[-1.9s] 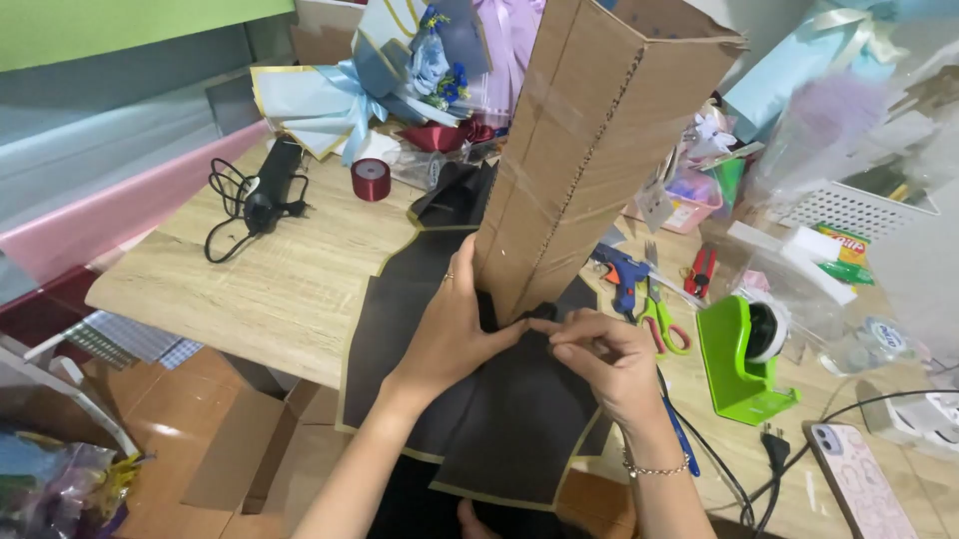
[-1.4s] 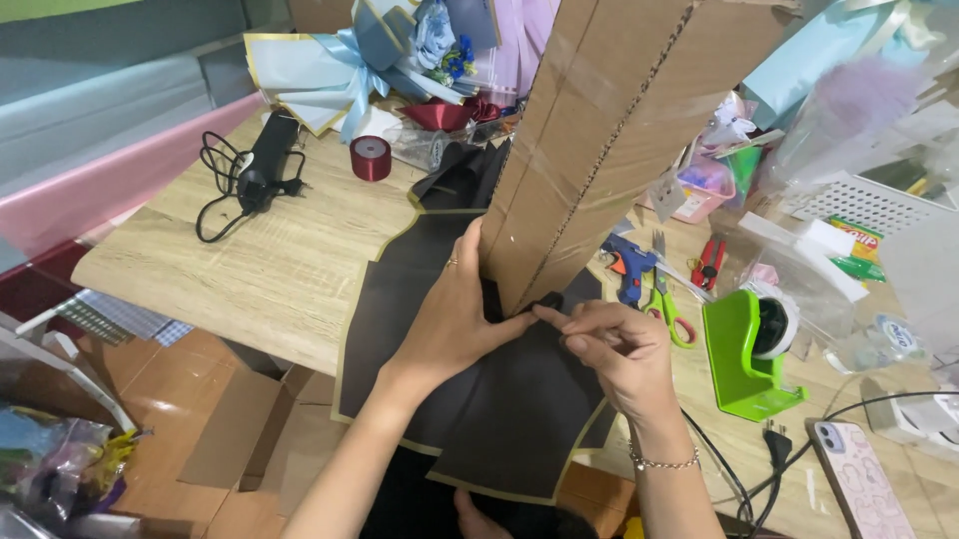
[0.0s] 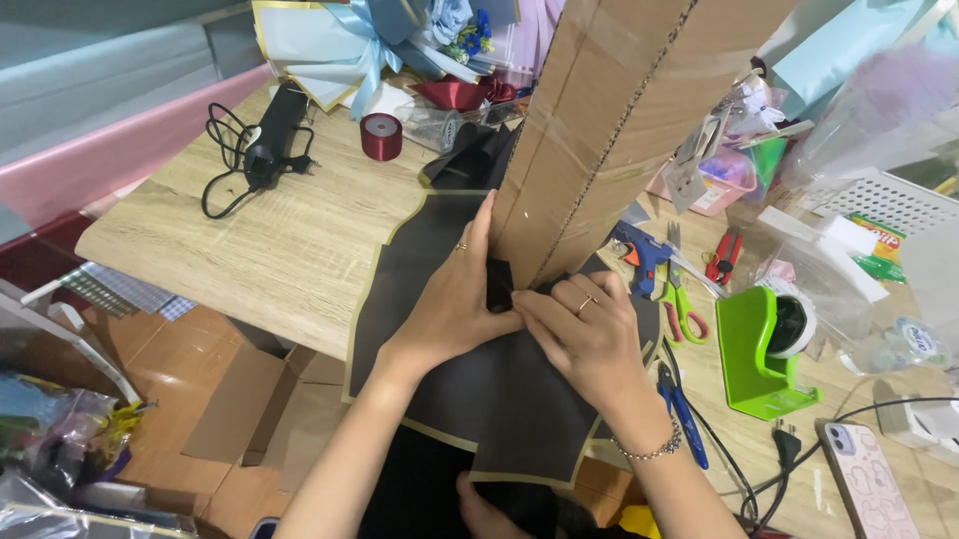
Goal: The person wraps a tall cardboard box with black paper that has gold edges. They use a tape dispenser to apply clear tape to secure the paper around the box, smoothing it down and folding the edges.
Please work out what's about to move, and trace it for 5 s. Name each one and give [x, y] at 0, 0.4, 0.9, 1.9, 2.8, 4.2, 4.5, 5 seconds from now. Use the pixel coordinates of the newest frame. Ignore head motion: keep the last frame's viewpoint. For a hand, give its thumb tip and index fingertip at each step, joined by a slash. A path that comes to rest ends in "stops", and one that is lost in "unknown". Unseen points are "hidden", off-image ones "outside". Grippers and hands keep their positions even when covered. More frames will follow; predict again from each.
tall cardboard box: [610, 132] [613, 137] [593, 140] [583, 143] [577, 137] [575, 126] [587, 127] [584, 128]
black gold-edged paper sheet: [532, 401] [531, 395] [541, 389] [553, 386] [544, 381] [532, 380] [536, 384] [546, 398]
left hand: [522, 317]/[492, 187] [522, 317]/[495, 191] [526, 311]/[485, 194] [533, 305]/[483, 192] [528, 307]/[478, 191] [550, 296]/[480, 187] stops
right hand: [522, 303]/[524, 303] [523, 299]/[531, 282] [528, 301]/[596, 258] [548, 315]/[570, 303] [556, 294]/[561, 285] [582, 292]/[590, 253] [574, 285]/[581, 250] [567, 280]/[575, 263]

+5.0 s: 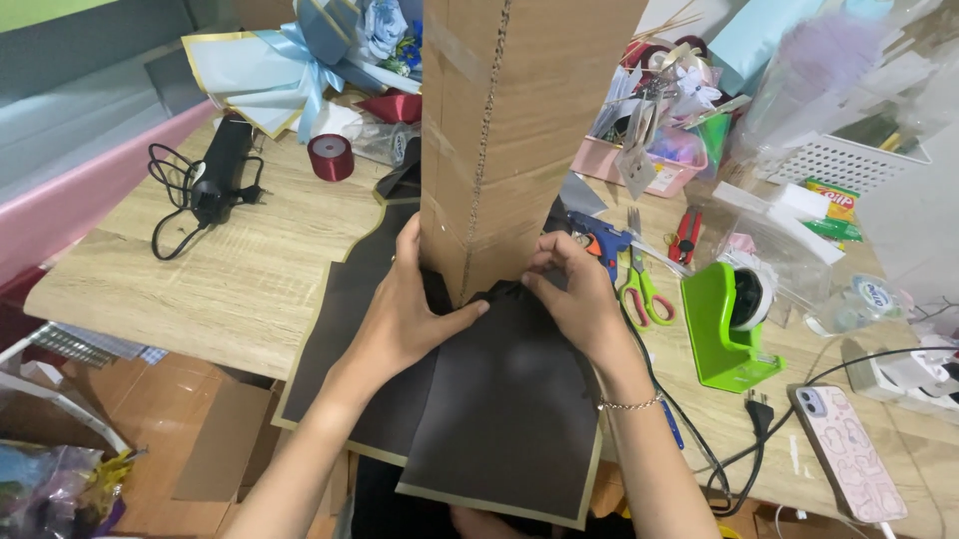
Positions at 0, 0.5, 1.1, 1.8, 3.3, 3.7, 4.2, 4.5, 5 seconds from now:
tall cardboard box: [506, 132] [509, 127] [503, 125] [495, 130] [448, 155] stops
black gold-edged paper sheet: [506, 401] [497, 406] [516, 401] [554, 377] [547, 326] stops
black gold-edged paper sheet: hidden hidden hidden hidden [592, 307] [596, 315] [668, 318] [765, 293] outside
left hand: [493, 305]/[425, 195] [494, 310]/[428, 198] [467, 319]/[434, 205] [442, 296]/[423, 237] [493, 439]/[532, 385] [441, 464]/[499, 412] [488, 512]/[527, 471] [518, 521]/[540, 475] outside/[429, 418]
right hand: [520, 280]/[525, 263] [521, 274]/[520, 250] [513, 294]/[516, 270] [477, 307]/[508, 248] [590, 323]/[608, 292] [597, 318]/[602, 304] [725, 325]/[731, 317] [842, 355]/[870, 341] [596, 483]/[576, 464]

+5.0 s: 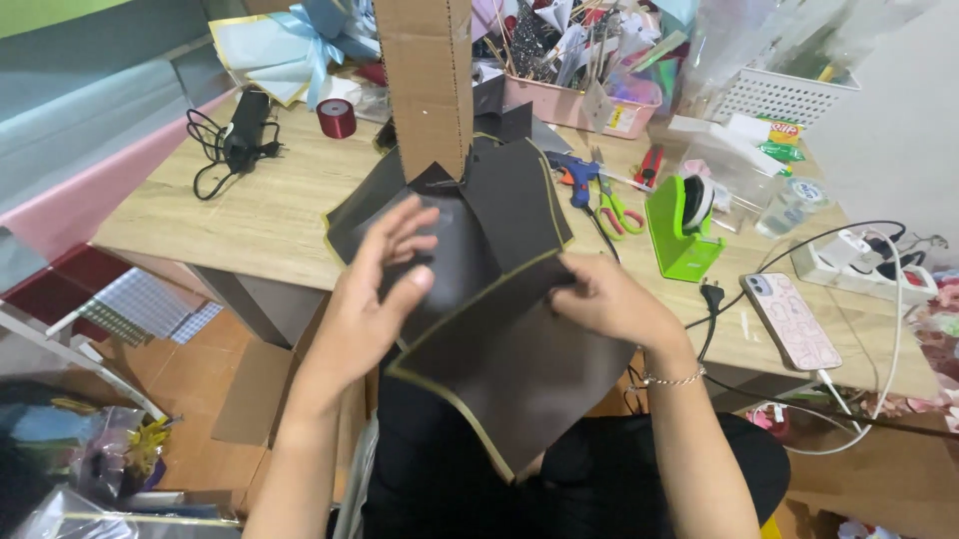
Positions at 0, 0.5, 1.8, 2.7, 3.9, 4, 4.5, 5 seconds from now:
black gold-edged paper sheet: [517, 359] [488, 436] [462, 356] [406, 390] [473, 325] [483, 306] [480, 244] [488, 236]
left hand: [426, 275]/[413, 200] [449, 374]/[445, 382] [472, 318]/[499, 282] [374, 330]/[425, 287] [379, 290]/[406, 261] [381, 288]/[403, 257] [403, 253]/[416, 226] [454, 205]/[447, 192]
right hand: [553, 301]/[537, 289] [527, 397]/[523, 383] [541, 267]/[542, 263] [514, 335]/[503, 313] [550, 347]/[549, 337] [570, 317]/[572, 306] [554, 231]/[556, 223] [545, 222]/[547, 212]

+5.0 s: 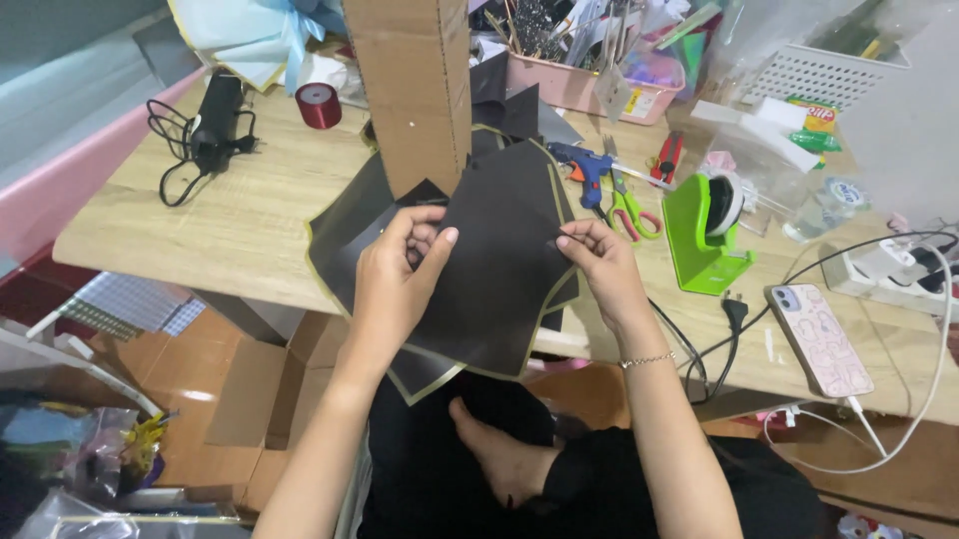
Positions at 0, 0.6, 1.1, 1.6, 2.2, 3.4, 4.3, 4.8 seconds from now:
tall cardboard box: [414, 87] [414, 87] [414, 87] [429, 56] [422, 71] [417, 93] [424, 75] [433, 66]
green tape dispenser: [704, 232] [704, 232] [704, 232] [704, 232] [704, 232] [691, 222] stops
strip of clear tape: hidden hidden hidden hidden hidden hidden [674, 266] [689, 249]
left hand: [452, 236]/[443, 218] [452, 221]/[444, 227] [443, 213]/[429, 200] [475, 192]/[361, 100] [468, 195]/[362, 104] [472, 199]/[378, 123] [469, 203]/[376, 124] [466, 206]/[374, 124]
right hand: [556, 239]/[558, 227] [491, 182]/[492, 171] [480, 188]/[485, 186] [478, 188]/[481, 182] [644, 176]/[664, 151] [697, 223]/[730, 206] [656, 280]/[676, 277] [682, 259]/[696, 265]

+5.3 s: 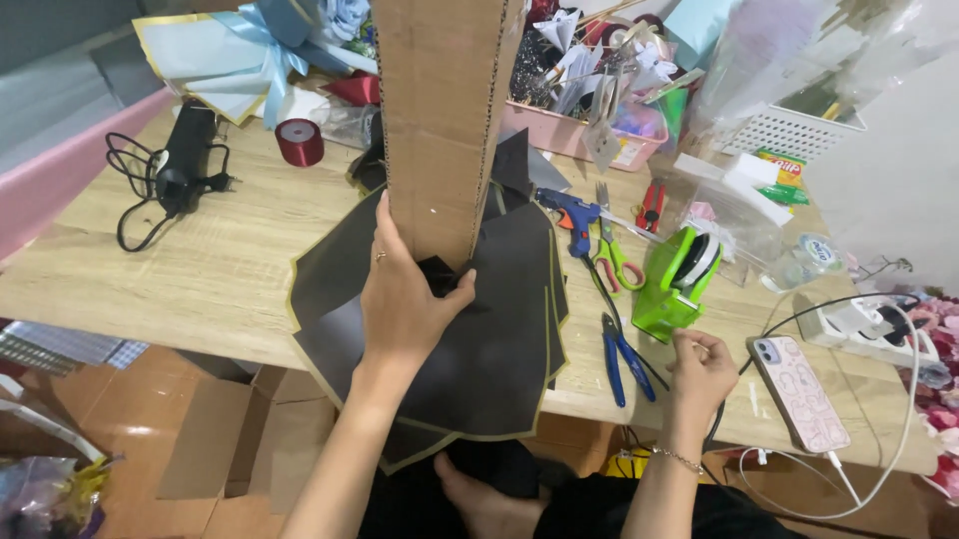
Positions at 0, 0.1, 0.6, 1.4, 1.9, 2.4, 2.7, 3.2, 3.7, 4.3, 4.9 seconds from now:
tall cardboard box: [442, 120] [443, 124] [468, 109] [493, 96] [497, 101] [503, 104] [498, 108] [493, 111] [485, 112] [478, 114] [490, 113]
black gold-edged paper sheet: [482, 341] [485, 343] [472, 351] [474, 347] [469, 349] [465, 351] [465, 353] [468, 364] [477, 356] [479, 348] [485, 352]
strip of clear tape: [674, 319] [658, 309] [486, 282] [464, 270] [452, 267] [445, 269] [446, 271] [451, 274] [452, 277] [465, 274] [470, 275]
right hand: [676, 337]/[682, 337] [656, 318]/[661, 315] [494, 293]/[493, 279] [479, 276]/[473, 264] [463, 277]/[453, 273] [457, 270]/[450, 269] [451, 264]/[464, 282] [458, 279]/[498, 265] [451, 287]/[498, 229] [487, 276]/[488, 267] [490, 273]/[489, 266]

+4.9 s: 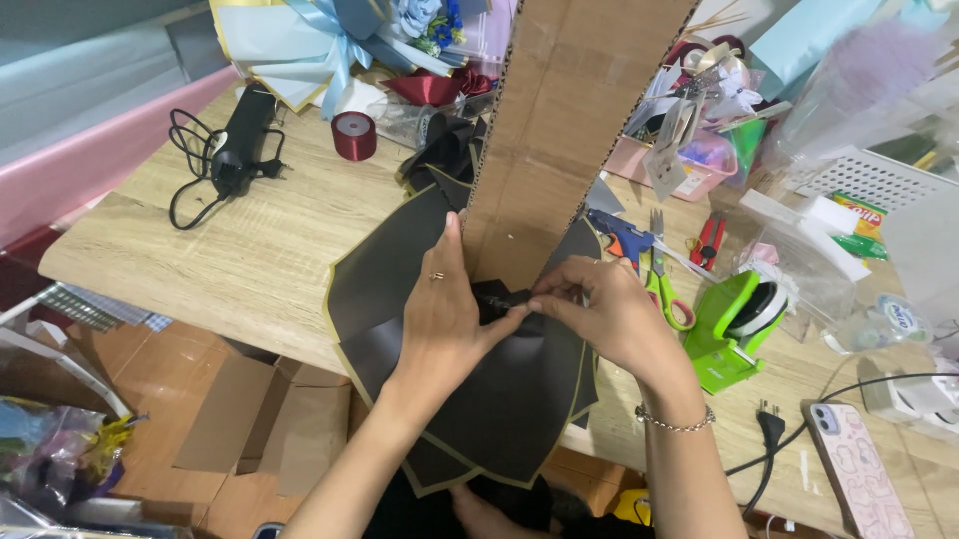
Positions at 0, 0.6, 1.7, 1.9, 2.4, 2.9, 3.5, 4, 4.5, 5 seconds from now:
tall cardboard box: [559, 135] [547, 132] [530, 120] [515, 119] [528, 117] [544, 120] [530, 125] stops
black gold-edged paper sheet: [520, 389] [516, 387] [518, 388] [500, 389] [505, 384] [512, 380] [512, 378] [510, 379] [508, 379] [487, 384]
left hand: [518, 307]/[448, 216] [533, 309]/[446, 208] [533, 278]/[449, 193] [522, 284]/[437, 197] [522, 298]/[446, 186] [522, 297]/[448, 188] [518, 298]/[443, 191] [513, 301]/[440, 200] [525, 299]/[441, 190] [517, 309]/[444, 187]
right hand: [536, 305]/[535, 296] [535, 308]/[531, 296] [534, 292]/[537, 273] [527, 293]/[537, 274] [520, 285]/[545, 274] [540, 292]/[549, 287] [545, 274]/[560, 250] [534, 271]/[552, 250] [529, 271]/[551, 232] [510, 276]/[534, 222]

